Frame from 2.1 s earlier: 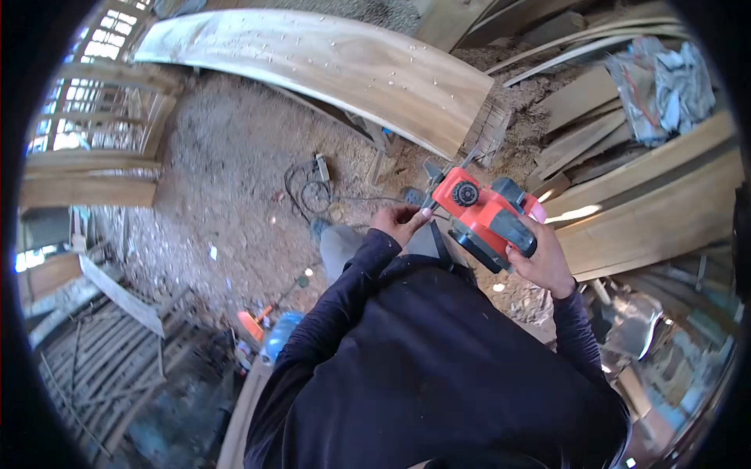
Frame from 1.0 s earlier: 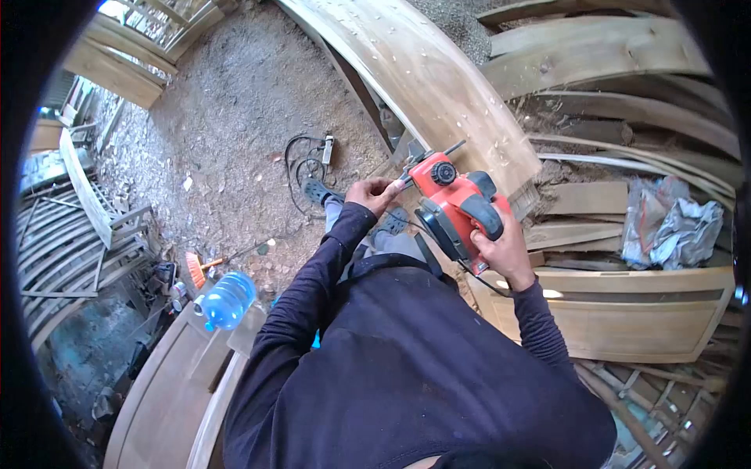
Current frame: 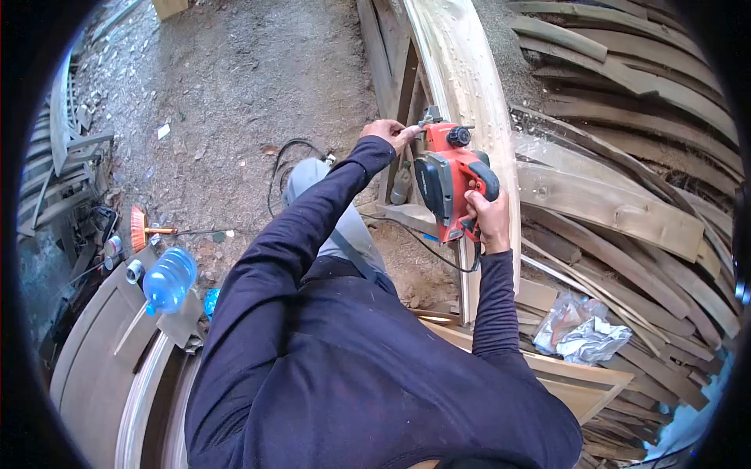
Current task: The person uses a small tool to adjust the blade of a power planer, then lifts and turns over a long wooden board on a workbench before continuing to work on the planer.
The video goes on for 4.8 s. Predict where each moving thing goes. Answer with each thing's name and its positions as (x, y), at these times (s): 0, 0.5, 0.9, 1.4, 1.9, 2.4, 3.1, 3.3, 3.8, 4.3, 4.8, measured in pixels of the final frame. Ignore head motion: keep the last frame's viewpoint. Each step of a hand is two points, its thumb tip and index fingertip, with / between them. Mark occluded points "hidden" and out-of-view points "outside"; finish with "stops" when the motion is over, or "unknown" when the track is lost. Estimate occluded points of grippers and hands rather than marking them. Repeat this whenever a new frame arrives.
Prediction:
red electric power planer: (452, 178) (435, 91) (414, 26) outside outside outside outside outside outside (153, 118) (284, 211)
left hand: (419, 126)/(400, 131) (402, 49)/(386, 60) outside/(369, 12) outside outside outside outside outside outside (247, 67)/(260, 76) (309, 131)/(319, 129)
right hand: (469, 189)/(471, 183) (451, 95)/(453, 90) (430, 29)/(432, 26) outside outside outside unknown

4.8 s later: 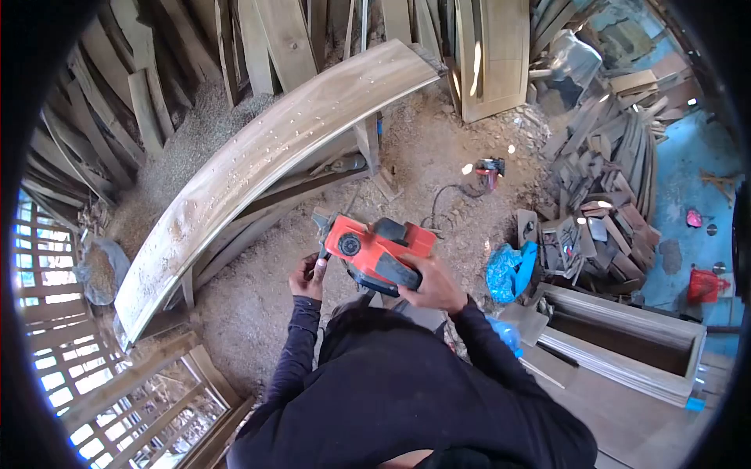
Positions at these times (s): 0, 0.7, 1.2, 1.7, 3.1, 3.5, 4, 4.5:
red electric power planer: (375, 254) (457, 172) (478, 196) (495, 221) (494, 106) (474, 69) (462, 70) (455, 72)
left hand: (321, 258)/(319, 252) (426, 209)/(419, 214) (464, 238)/(455, 241) (485, 255)/(478, 257) (474, 137)/(465, 144) (460, 97)/(454, 107) (451, 99)/(448, 108) (441, 105)/(438, 113)
right hand: (404, 285)/(400, 259) (490, 163)/(474, 152) (510, 182)/(498, 178) (520, 212)/(506, 212) (516, 102)/(506, 97) (488, 57)/(476, 52) (478, 58)/(463, 54) (470, 58)/(460, 57)

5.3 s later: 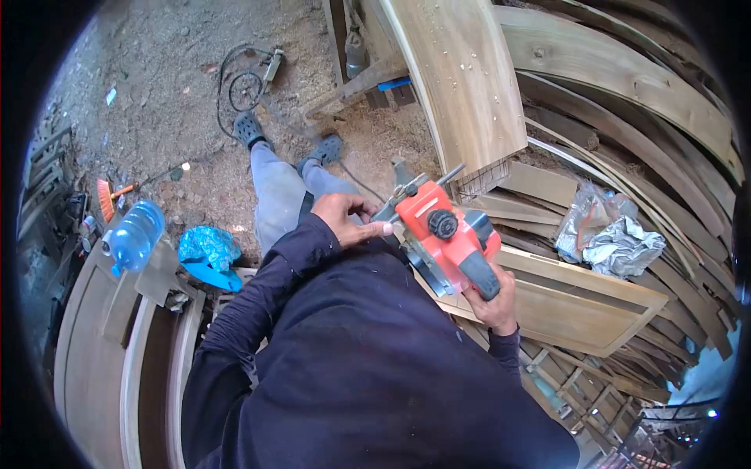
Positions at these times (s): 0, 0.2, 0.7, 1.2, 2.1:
red electric power planer: (448, 240) (461, 213) (443, 146) (323, 31) (245, 33)
left hand: (387, 231)/(367, 216) (394, 172)/(382, 167) (368, 110)/(360, 108) (273, 36)/(274, 47) (215, 56)/(220, 63)
right hand: (467, 282)/(472, 266) (477, 258)/(483, 240) (466, 187)/(469, 170) (334, 49)/(355, 41) (234, 42)/(251, 26)

